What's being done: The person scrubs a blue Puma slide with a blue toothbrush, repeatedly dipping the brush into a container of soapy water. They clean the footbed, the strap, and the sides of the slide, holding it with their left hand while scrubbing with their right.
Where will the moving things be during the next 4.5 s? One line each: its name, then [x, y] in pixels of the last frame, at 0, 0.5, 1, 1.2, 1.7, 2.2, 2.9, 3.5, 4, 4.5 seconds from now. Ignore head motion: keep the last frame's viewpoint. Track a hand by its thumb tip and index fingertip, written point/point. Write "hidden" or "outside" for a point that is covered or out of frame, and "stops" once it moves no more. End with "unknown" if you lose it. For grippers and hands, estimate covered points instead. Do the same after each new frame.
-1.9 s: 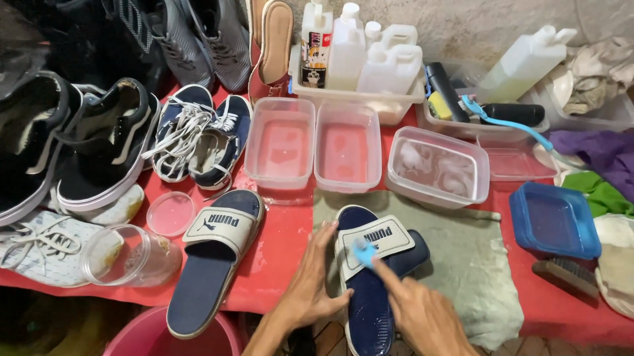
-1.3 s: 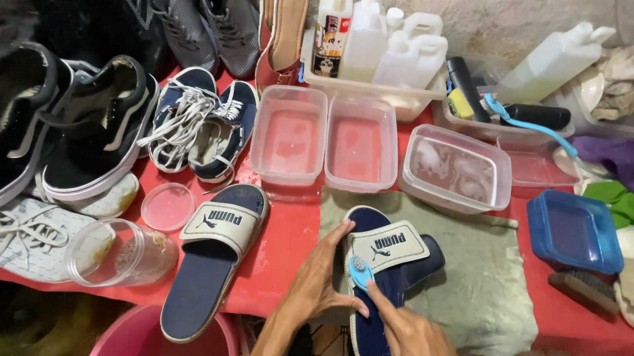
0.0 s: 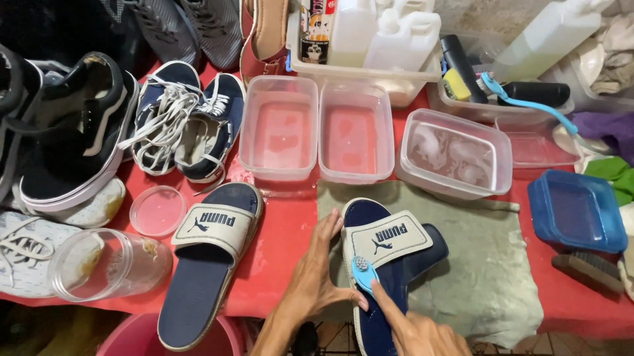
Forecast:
navy Puma slide with white strap: [384, 265] [372, 267] [385, 264] [387, 266] [380, 269] [386, 266] [381, 279] [378, 279] [384, 270] [384, 272]
light blue toothbrush-style brush: [369, 279] [361, 233] [374, 276] [365, 262] [413, 230] [370, 261] [383, 258] [388, 258] [431, 246] [390, 246]
left hand: [371, 306]/[333, 211] [370, 310]/[326, 208] [369, 311]/[324, 209] [370, 312]/[326, 210] [371, 313]/[330, 212] [369, 295]/[349, 220] [355, 261]/[364, 239] [353, 257]/[363, 233] [353, 257]/[362, 235] [357, 262]/[353, 224]
right hand: [390, 319]/[372, 268] [391, 289]/[366, 243] [399, 315]/[383, 270] [406, 305]/[380, 253] [444, 282]/[421, 231] [400, 301]/[384, 255] [396, 299]/[383, 248] [392, 297]/[379, 256] [425, 283]/[422, 243] [399, 289]/[387, 248]

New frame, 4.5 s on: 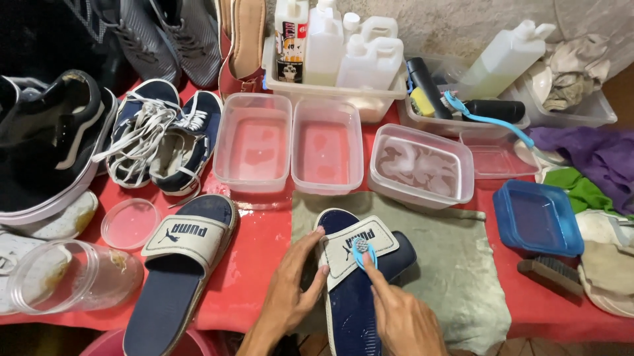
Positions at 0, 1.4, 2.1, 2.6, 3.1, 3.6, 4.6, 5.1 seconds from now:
navy Puma slide with white strap: [355, 281] [357, 286] [351, 287] [351, 287] [362, 272] stops
light blue toothbrush-style brush: [365, 256] [368, 278] [383, 247] [384, 235] [417, 167] [431, 168] [416, 157] [335, 159]
left hand: [329, 271]/[325, 234] [360, 245]/[363, 211] [332, 229]/[336, 235] [309, 247]/[319, 240] [320, 262]/[323, 235] [317, 258]/[323, 239] [317, 256]/[314, 228] [315, 258]/[315, 233]
right hand: [373, 299]/[362, 258] [380, 310]/[372, 272] [381, 267]/[380, 233] [368, 251]/[380, 218] [422, 188]/[415, 168] [443, 173]/[444, 184] [451, 183]/[422, 159] [346, 159]/[355, 171]

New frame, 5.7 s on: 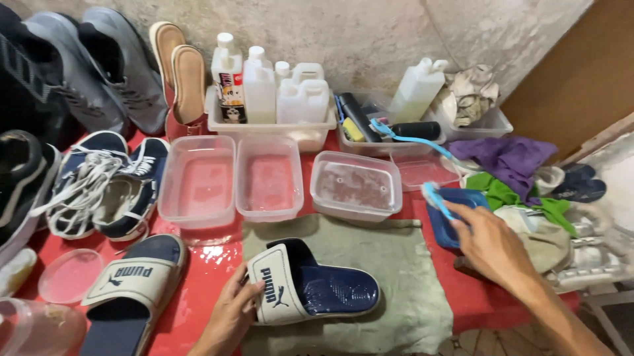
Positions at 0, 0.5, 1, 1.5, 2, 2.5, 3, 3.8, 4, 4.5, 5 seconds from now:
light blue toothbrush-style brush: [442, 206] [462, 224] [358, 253] [289, 263] [365, 204] [377, 189] [369, 187] [374, 194] [373, 189] [437, 167] [417, 165]
left hand: [263, 282]/[265, 259] [261, 281]/[256, 255] [272, 272]/[272, 251] [268, 283]/[274, 248] [265, 286]/[269, 251] [260, 284]/[265, 249] [257, 285]/[262, 252] [255, 285]/[262, 250] [251, 287]/[259, 252] [247, 287]/[254, 252] [246, 289]/[252, 253]
right hand: [454, 224]/[442, 205] [476, 233]/[468, 223] [374, 271]/[357, 239] [322, 290]/[291, 259] [373, 226]/[365, 201] [390, 207]/[381, 189] [385, 194]/[380, 201] [386, 209]/[384, 206] [383, 209]/[381, 201] [455, 176]/[448, 179] [424, 171]/[420, 177]

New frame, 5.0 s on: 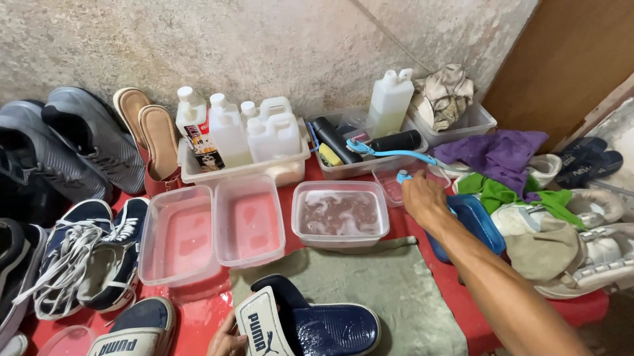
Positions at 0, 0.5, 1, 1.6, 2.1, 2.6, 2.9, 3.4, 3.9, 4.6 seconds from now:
navy Puma slide with white strap: [301, 324] [306, 330] [298, 336] [304, 332] [294, 336] [297, 330] [296, 327] [293, 331] [289, 340] [289, 340]
light blue toothbrush-style brush: [405, 179] [394, 182] [283, 310] outside outside outside outside outside [286, 317] [288, 305]
left hand: [244, 342]/[248, 301] [252, 325]/[259, 297] [253, 320]/[268, 300] [250, 321]/[267, 303] [255, 315]/[260, 300] stops
right hand: [412, 184]/[412, 191] [406, 198]/[403, 189] [325, 339]/[283, 319] outside/[288, 343] outside/[290, 351] outside outside outside [318, 343]/[282, 330] [316, 334]/[287, 309]

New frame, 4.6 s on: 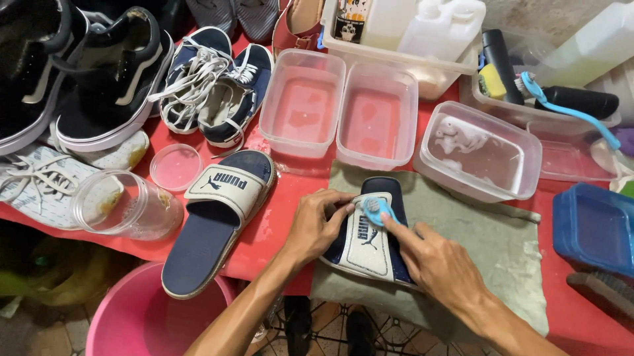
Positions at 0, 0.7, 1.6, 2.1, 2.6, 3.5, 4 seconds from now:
navy Puma slide with white strap: [378, 243] [381, 245] [385, 256] [383, 258] [383, 261] stops
light blue toothbrush-style brush: [383, 213] [386, 212] [379, 242] [384, 240] [396, 238] [395, 235] [390, 244]
left hand: [353, 207]/[356, 196] [345, 215]/[346, 205] [343, 224]/[357, 213] [348, 217]/[370, 226] [355, 220]/[373, 235] [353, 248]/[377, 225] [364, 246]/[377, 225]
right hand: [400, 250]/[382, 215] [385, 250]/[377, 220] [408, 274]/[378, 237] [417, 284]/[377, 248] [427, 281]/[389, 241] [420, 281]/[392, 232] [417, 280]/[388, 235]

